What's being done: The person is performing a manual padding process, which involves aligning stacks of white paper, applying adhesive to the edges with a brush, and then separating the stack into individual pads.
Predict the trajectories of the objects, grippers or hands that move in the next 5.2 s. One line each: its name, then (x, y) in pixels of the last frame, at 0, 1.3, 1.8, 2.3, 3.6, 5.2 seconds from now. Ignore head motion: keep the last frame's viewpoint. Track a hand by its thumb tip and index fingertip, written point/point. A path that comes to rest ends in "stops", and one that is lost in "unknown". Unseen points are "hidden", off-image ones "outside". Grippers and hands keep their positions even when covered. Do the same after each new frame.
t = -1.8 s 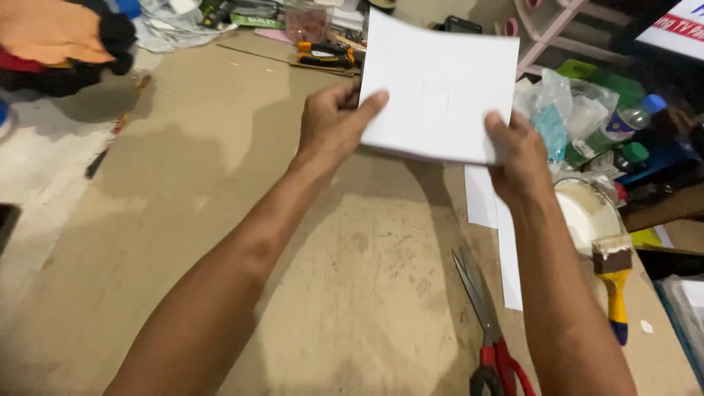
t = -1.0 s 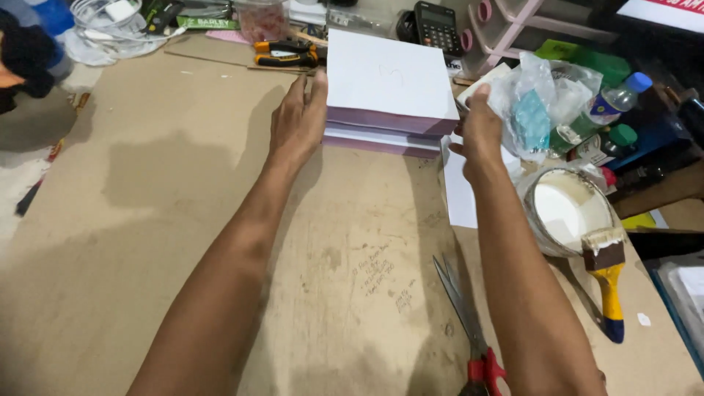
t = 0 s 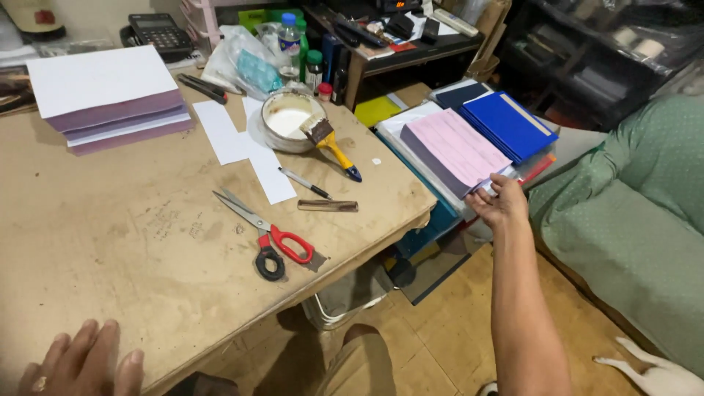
stack of pink printed forms: (455, 150) (436, 186) (123, 346) (96, 346) (86, 363) outside
right hand: (493, 177)/(491, 183) (469, 213)/(462, 194) (196, 353)/(210, 308) (256, 367)/(255, 348) (261, 282)/(246, 253) outside

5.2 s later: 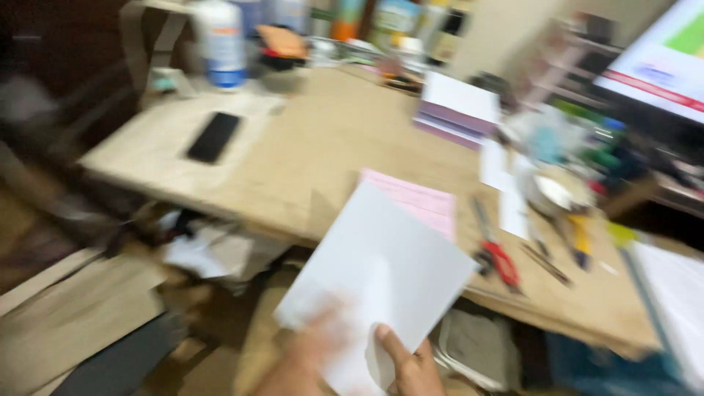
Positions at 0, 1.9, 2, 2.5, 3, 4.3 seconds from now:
white cover sheet: (376, 280) (407, 294) (397, 293) (397, 291) (449, 304) (525, 281)
left hand: (346, 353)/(352, 326) (327, 294)/(334, 263) (353, 305)/(358, 274) (395, 316)/(384, 296) (345, 277)/(354, 221) (392, 161)/(391, 183)
right hand: (382, 326)/(387, 317) (443, 363)/(432, 326) (416, 369)/(414, 368) (405, 340)/(416, 318) (477, 356)/(464, 357) (580, 344)/(555, 328)

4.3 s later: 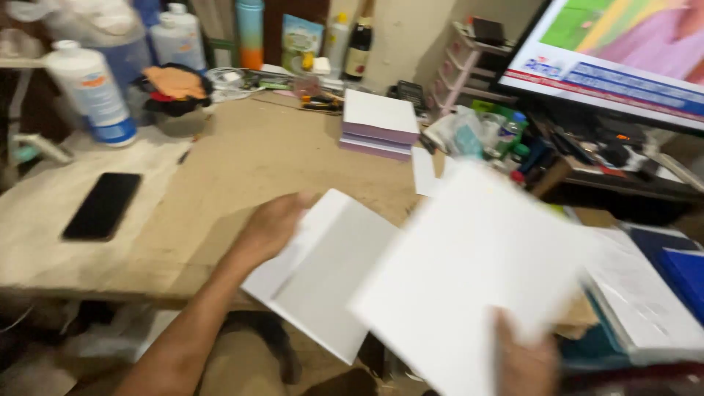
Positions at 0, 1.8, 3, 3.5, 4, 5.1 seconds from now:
white cover sheet: (473, 280) hidden hidden hidden (339, 265) (344, 264)
white cover sheet: (321, 270) hidden hidden hidden (282, 209) (344, 321)
white paper strip: (452, 211) (452, 211) (415, 173) (431, 167) (435, 183) (435, 183)
right hand: (533, 331)/(509, 319) (468, 234)/(463, 232) (423, 183)/(439, 190) (442, 182)/(451, 182) (451, 186)/(454, 182) (433, 323)/(428, 308)

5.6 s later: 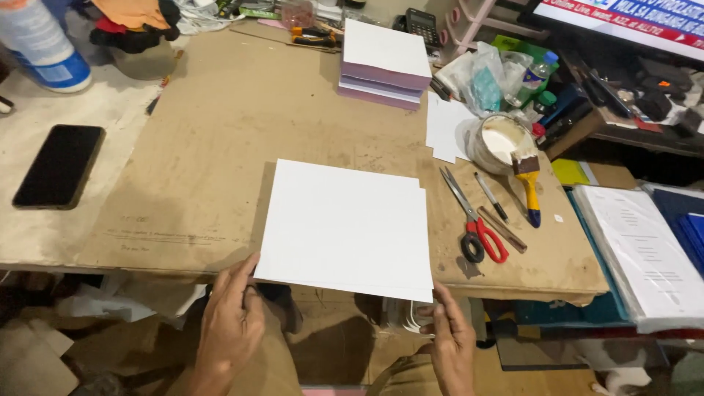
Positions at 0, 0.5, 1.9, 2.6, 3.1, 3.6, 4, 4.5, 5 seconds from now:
white cover sheet: (347, 229) (349, 229) (351, 201) (345, 199) stops
white cover sheet: (343, 290) (348, 287) (356, 255) (346, 255) (349, 257) (354, 253) (353, 255) (348, 254) (347, 255)
left hand: (248, 294)/(255, 253) (251, 285)/(257, 242) (275, 274)/(268, 235) (267, 260)/(264, 242) (264, 261)/(262, 246) (258, 265)/(264, 243) (257, 267)/(260, 247) (260, 270)/(263, 252) (261, 271)/(263, 252)
right hand: (439, 305)/(436, 283) (440, 315)/(437, 287) (430, 249)/(432, 242) (430, 262)/(430, 248) (435, 263)/(437, 250) (439, 260)/(435, 248) (442, 263)/(438, 253) (439, 265)/(435, 255) (438, 265)/(432, 259)

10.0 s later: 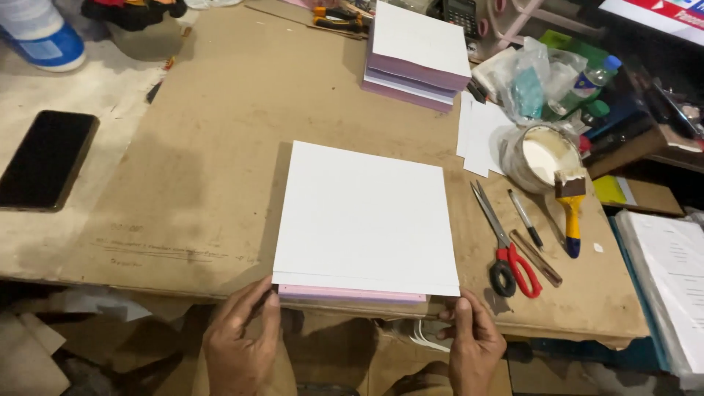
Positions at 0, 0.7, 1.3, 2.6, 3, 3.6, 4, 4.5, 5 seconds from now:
left hand: (273, 299)/(271, 281) (273, 300)/(272, 280) (266, 292)/(268, 269) (266, 294)/(270, 272) (267, 294)/(270, 272) (266, 294)/(274, 268) (267, 295)/(273, 268) (282, 287)/(283, 264) (321, 285)/(324, 281)
right hand: (463, 300)/(456, 291) (465, 301)/(460, 289) (471, 302)/(467, 284) (467, 300)/(458, 283) (466, 301)/(457, 282) (468, 300)/(463, 282) (468, 301)/(464, 284) (486, 308)/(481, 294) (376, 311)/(377, 288)

